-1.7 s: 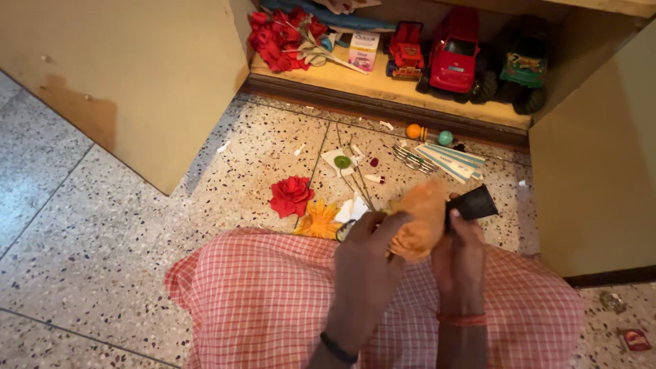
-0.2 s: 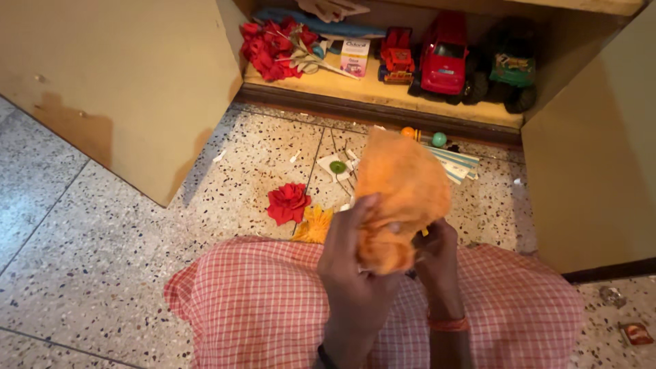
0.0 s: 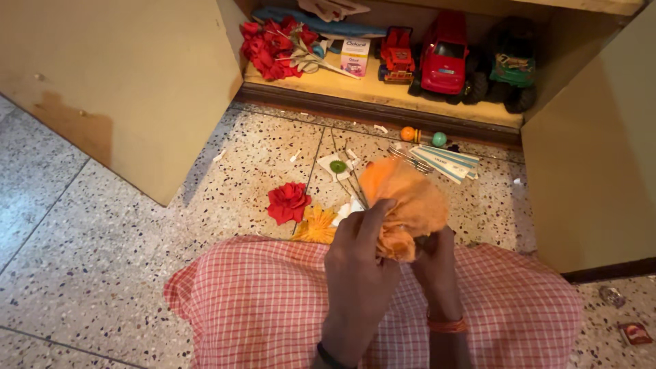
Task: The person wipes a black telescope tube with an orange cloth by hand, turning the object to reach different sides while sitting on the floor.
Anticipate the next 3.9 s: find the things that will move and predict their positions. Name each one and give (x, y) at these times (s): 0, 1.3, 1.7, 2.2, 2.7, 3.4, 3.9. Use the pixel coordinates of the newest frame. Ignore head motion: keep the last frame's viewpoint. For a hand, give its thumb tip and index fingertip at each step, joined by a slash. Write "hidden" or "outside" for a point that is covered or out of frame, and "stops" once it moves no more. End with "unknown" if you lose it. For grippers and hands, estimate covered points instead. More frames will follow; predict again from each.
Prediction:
orange cloth: (405, 205) (401, 211) (410, 217) (402, 229) (416, 238) (387, 209) (399, 235)
black tapered tube with wire legs: (424, 246) (462, 209) (453, 202) (472, 220) (467, 231) (453, 213) (461, 219)
left hand: (394, 243)/(381, 199) (403, 243)/(369, 187) (398, 248)/(390, 213) (406, 249)/(384, 221) (404, 253)/(406, 218) (384, 230)/(376, 208) (390, 237)/(390, 213)
right hand: (400, 234)/(408, 207) (465, 215)/(440, 196) (448, 210)/(441, 199) (451, 215)/(456, 213) (473, 212)/(474, 211) (458, 216)/(480, 198) (467, 216)/(481, 212)

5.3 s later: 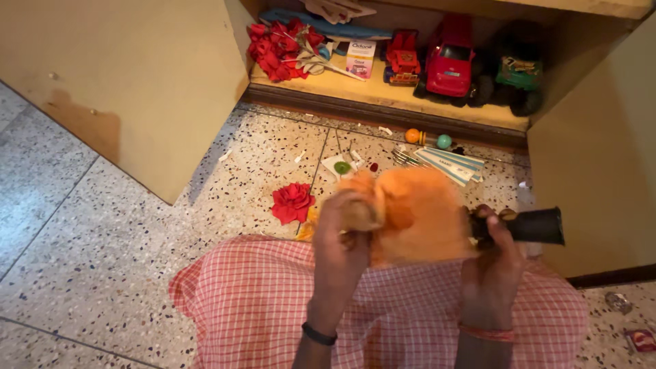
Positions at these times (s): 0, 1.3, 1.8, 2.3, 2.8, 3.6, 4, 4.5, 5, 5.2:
orange cloth: (407, 215) (427, 237) (422, 241) (386, 241) (399, 260) (368, 222) (383, 233) (387, 231) (390, 234) (375, 216)
black tapered tube with wire legs: (484, 227) (490, 212) (489, 225) (452, 215) (452, 218) (446, 235) (440, 219) (434, 214) (438, 206) (439, 210)
left hand: (368, 226)/(364, 199) (408, 248)/(407, 219) (399, 242)/(385, 223) (361, 235)/(358, 219) (384, 265)/(399, 242) (358, 225)/(343, 218) (382, 256)/(391, 224) (379, 252)/(376, 227) (370, 247)/(369, 224) (360, 231)/(360, 197)
right hand: (493, 221)/(501, 210) (452, 223)/(457, 216) (462, 216)/(460, 213) (451, 219)/(459, 202) (460, 215)/(462, 207) (453, 217)/(464, 216) (440, 233)/(443, 211) (432, 223)/(432, 204) (424, 227)/(425, 210) (429, 222)/(427, 209)

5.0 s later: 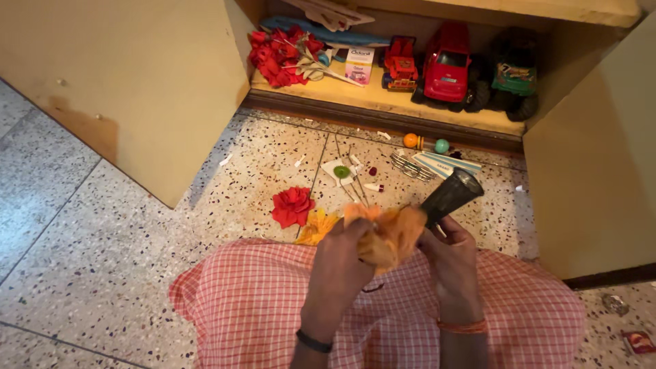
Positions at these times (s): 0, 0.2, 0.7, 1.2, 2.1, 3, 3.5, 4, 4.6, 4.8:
orange cloth: (387, 235) (373, 216) (382, 234) (400, 230) (415, 225) (347, 229) (373, 204) (372, 237) (444, 191) (475, 156)
black tapered tube with wire legs: (435, 207) (435, 211) (446, 229) (448, 217) (466, 232) (403, 228) (425, 221) (445, 223) (499, 120) (528, 59)
left hand: (368, 248)/(367, 225) (358, 231)/(357, 198) (371, 245)/(377, 214) (378, 242)/(380, 213) (410, 270)/(404, 218) (345, 220)/(348, 217) (381, 228)/(359, 193) (363, 221)/(363, 227) (468, 183)/(452, 139) (479, 135)/(477, 100)
right hand: (421, 228)/(421, 211) (426, 223)/(424, 210) (429, 219)/(434, 219) (420, 224)/(419, 201) (402, 234)/(422, 209) (402, 238)/(399, 211) (400, 234)/(417, 212) (420, 225)/(447, 197) (464, 131)/(508, 78) (489, 74)/(538, 16)

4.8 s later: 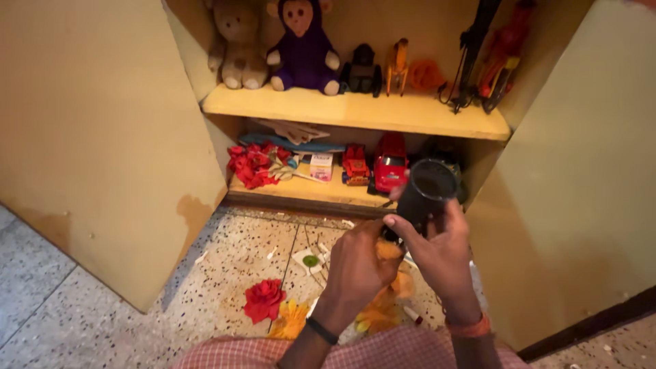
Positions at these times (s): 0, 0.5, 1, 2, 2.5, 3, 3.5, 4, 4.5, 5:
orange cloth: (396, 271) (408, 170) (427, 131) (430, 109) (432, 106) (416, 121) (417, 121) (415, 130) (412, 124) (423, 122)
black tapered tube with wire legs: (414, 205) (410, 101) (440, 70) (432, 58) (435, 54) (415, 54) (431, 54) (402, 65) (406, 62) (422, 55)
left hand: (395, 255)/(392, 228) (422, 140)/(408, 134) (440, 106)/(424, 109) (438, 80)/(426, 77) (441, 84)/(420, 69) (424, 99)/(417, 94) (425, 99)/(414, 96) (416, 115)/(413, 98) (429, 90)/(417, 87) (428, 88)/(419, 89)
right hand: (388, 218)/(412, 183) (421, 159)/(437, 117) (441, 121)/(451, 93) (437, 111)/(438, 94) (434, 116)/(441, 88) (432, 120)/(428, 106) (426, 121)/(428, 107) (429, 122)/(428, 113) (430, 121)/(431, 117) (428, 120)/(434, 106)

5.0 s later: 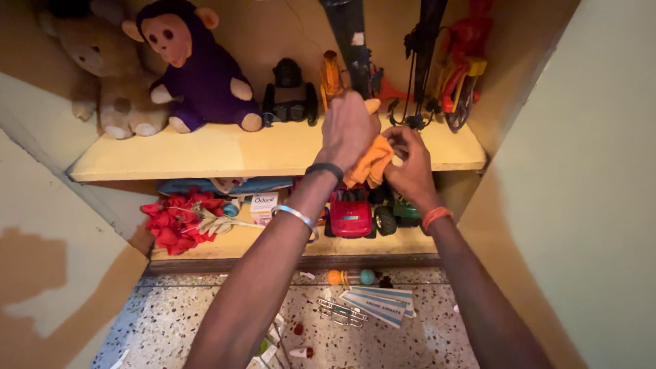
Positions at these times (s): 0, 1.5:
orange cloth: (372, 160) (315, 231)
black tapered tube with wire legs: (358, 68) (381, 102)
left hand: (372, 114)/(362, 114) (346, 193)/(317, 183)
right hand: (380, 157)/(385, 136) (368, 111)/(376, 79)

